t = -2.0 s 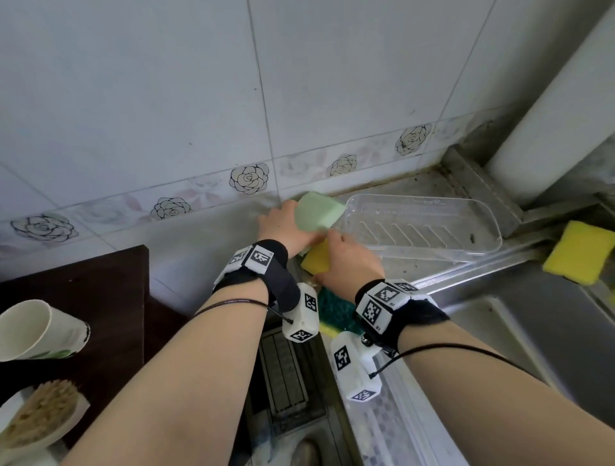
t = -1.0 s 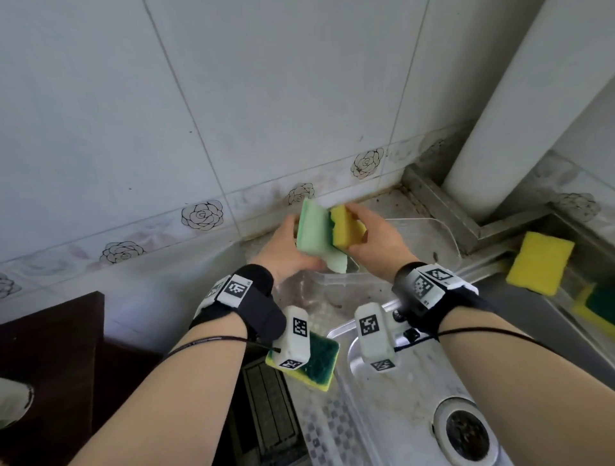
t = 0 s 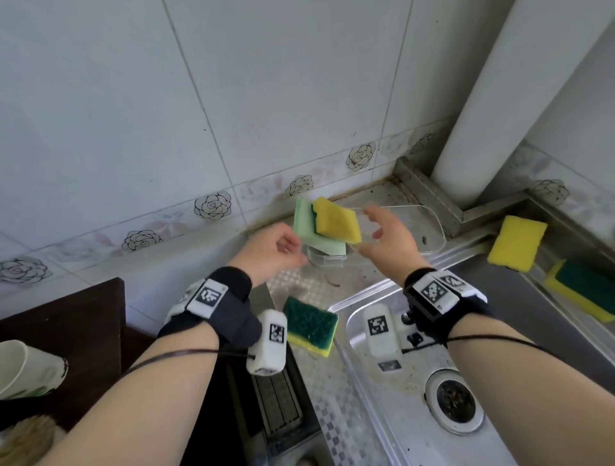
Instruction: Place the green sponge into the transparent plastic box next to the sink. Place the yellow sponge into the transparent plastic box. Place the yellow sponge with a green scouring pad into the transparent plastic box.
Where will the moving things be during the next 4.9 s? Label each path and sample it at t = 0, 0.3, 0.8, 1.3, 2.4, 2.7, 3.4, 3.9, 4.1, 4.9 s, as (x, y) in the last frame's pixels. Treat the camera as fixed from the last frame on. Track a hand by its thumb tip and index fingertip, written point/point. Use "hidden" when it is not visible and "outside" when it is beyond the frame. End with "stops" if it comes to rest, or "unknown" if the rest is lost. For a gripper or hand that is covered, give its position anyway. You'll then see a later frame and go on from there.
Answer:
pale green sponge: (312, 232) (312, 232) (312, 232) (312, 232) (312, 232) (336, 236) (322, 228) (322, 215) stops
yellow sponge with green pad: (309, 325) (309, 331) (349, 294) (374, 220) (369, 217) (368, 219) (355, 225) stops
yellow sponge with green pad: (583, 288) (583, 288) (583, 288) (583, 288) (583, 288) (583, 288) (583, 288) (583, 288) (583, 288) (525, 203)
left hand: (309, 258)/(303, 244) (337, 332)/(338, 293) (362, 302)/(363, 263) (371, 227)/(368, 201) (353, 231)/(354, 194) (337, 213)/(322, 188) (321, 200)/(325, 185) (394, 179)/(392, 162) (461, 200)/(459, 184) (425, 197)/(424, 184)
right hand: (361, 244)/(362, 207) (413, 268)/(416, 244) (451, 281)/(450, 256) (475, 287)/(473, 261) (385, 241)/(377, 211) (377, 246)/(373, 216) (372, 245)/(364, 220) (454, 241)/(446, 218) (538, 260)/(536, 244) (548, 229)/(548, 215)

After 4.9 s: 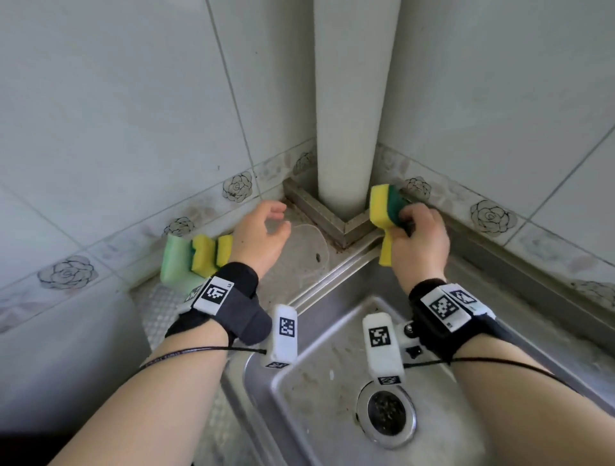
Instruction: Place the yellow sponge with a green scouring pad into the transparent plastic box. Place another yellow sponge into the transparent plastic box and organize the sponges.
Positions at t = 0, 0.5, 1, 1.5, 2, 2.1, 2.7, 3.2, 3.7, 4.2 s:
pale green sponge: (179, 265) (179, 265) (179, 265) (193, 274) (196, 274) (195, 275) stops
yellow sponge with green pad: (388, 207) (252, 255) (251, 255) (293, 255) (293, 255) (293, 255) (293, 255) (293, 255) (293, 255) (286, 256)
yellow sponge with green pad: (386, 252) (386, 252) (386, 252) (386, 252) (402, 240) (402, 241) (297, 212) (253, 242) (255, 252) (267, 250)
left hand: (287, 221)/(287, 208) (215, 240)/(218, 227) (198, 234)/(196, 217) (195, 250)/(186, 247) (194, 253)/(186, 248) (194, 252)/(187, 248) (197, 252)/(190, 250) (193, 251)/(181, 243) stops
right hand: (401, 229)/(400, 216) (268, 266)/(262, 253) (275, 271)/(266, 251) (341, 266)/(334, 248) (397, 247)/(422, 244) (400, 252)/(422, 244) (292, 224)/(306, 214) (256, 260)/(267, 247) (277, 267)/(275, 254) (313, 254)/(310, 243)

